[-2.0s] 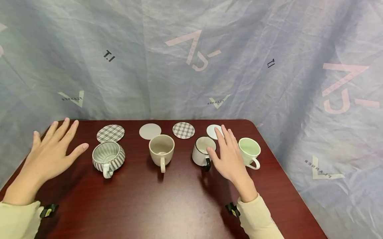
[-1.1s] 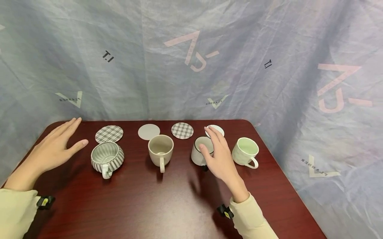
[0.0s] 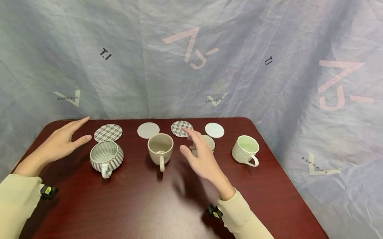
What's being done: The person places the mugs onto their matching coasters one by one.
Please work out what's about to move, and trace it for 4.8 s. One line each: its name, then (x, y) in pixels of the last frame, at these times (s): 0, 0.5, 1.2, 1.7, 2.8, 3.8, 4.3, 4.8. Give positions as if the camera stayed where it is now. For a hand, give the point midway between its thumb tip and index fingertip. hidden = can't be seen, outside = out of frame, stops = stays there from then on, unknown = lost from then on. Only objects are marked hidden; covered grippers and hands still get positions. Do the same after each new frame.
left hand: (91, 127) (92, 126) (92, 128) (94, 131) (97, 133) stops
right hand: (182, 137) (173, 140) (158, 145) (151, 150) (128, 159) (118, 164) (114, 167) (106, 172)

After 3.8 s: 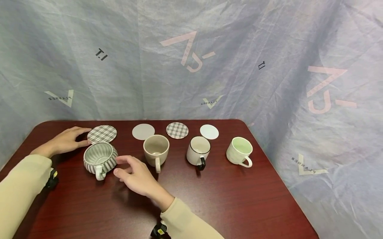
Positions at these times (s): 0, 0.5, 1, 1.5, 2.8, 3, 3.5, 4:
gray-green striped ribbed mug: (101, 159) (101, 159) (101, 159) (101, 159) (100, 157) (100, 157) (101, 156) (99, 151)
right hand: (114, 165) (110, 169) (102, 174) (99, 176) (94, 175) (94, 176) (98, 171) (97, 166)

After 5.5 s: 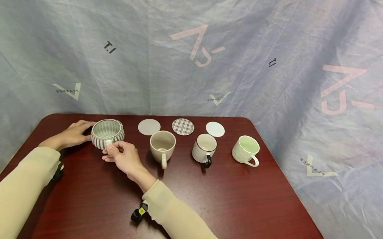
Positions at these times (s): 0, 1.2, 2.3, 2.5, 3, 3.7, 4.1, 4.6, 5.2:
gray-green striped ribbed mug: (108, 133) (108, 126) (106, 124) stops
right hand: (105, 149) (105, 140) (103, 136) (103, 135) (104, 134) (102, 133) stops

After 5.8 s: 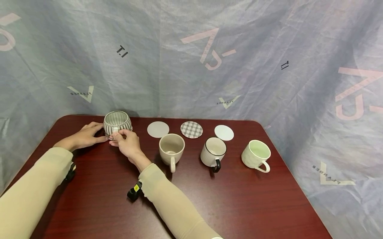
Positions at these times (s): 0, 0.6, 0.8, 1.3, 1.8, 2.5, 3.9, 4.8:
right hand: (112, 134) (111, 134) (111, 135) (110, 135) (109, 136) (109, 136) (114, 130) (140, 133)

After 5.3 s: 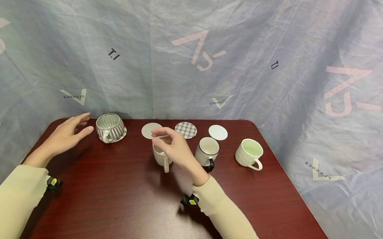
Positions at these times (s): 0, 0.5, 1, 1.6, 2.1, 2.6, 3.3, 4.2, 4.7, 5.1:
left hand: (91, 121) (104, 119) (122, 122) (134, 124) (140, 126) (147, 126) (148, 126) (147, 127) stops
right hand: (152, 137) (167, 142) (176, 144) (180, 146) (182, 146) (182, 149) stops

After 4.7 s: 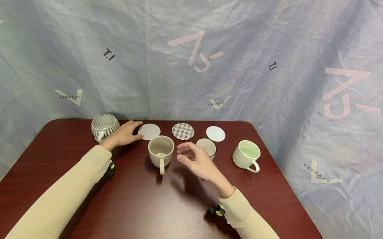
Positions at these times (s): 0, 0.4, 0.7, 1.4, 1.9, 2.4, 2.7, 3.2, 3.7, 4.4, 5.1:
right hand: (178, 153) (178, 154) (177, 154) (176, 155) (175, 156) (173, 158) (171, 161) (168, 165) (165, 167) (161, 171) (159, 171)

